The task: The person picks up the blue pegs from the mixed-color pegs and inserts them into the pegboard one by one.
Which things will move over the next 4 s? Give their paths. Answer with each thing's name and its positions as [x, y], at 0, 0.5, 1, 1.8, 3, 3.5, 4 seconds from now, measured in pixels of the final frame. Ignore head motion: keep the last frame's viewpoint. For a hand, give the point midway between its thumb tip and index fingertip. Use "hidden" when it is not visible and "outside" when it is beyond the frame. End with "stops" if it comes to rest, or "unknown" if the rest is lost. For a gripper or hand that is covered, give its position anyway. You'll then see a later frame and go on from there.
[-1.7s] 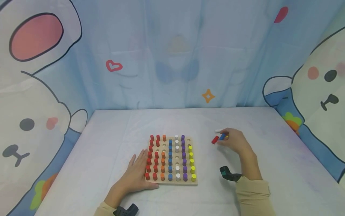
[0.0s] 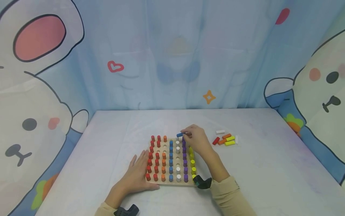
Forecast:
blue wooden peg: [180, 135] [172, 137] stops
right hand: [191, 133] [184, 137] [182, 138] [181, 137] [183, 138] [194, 134] unknown

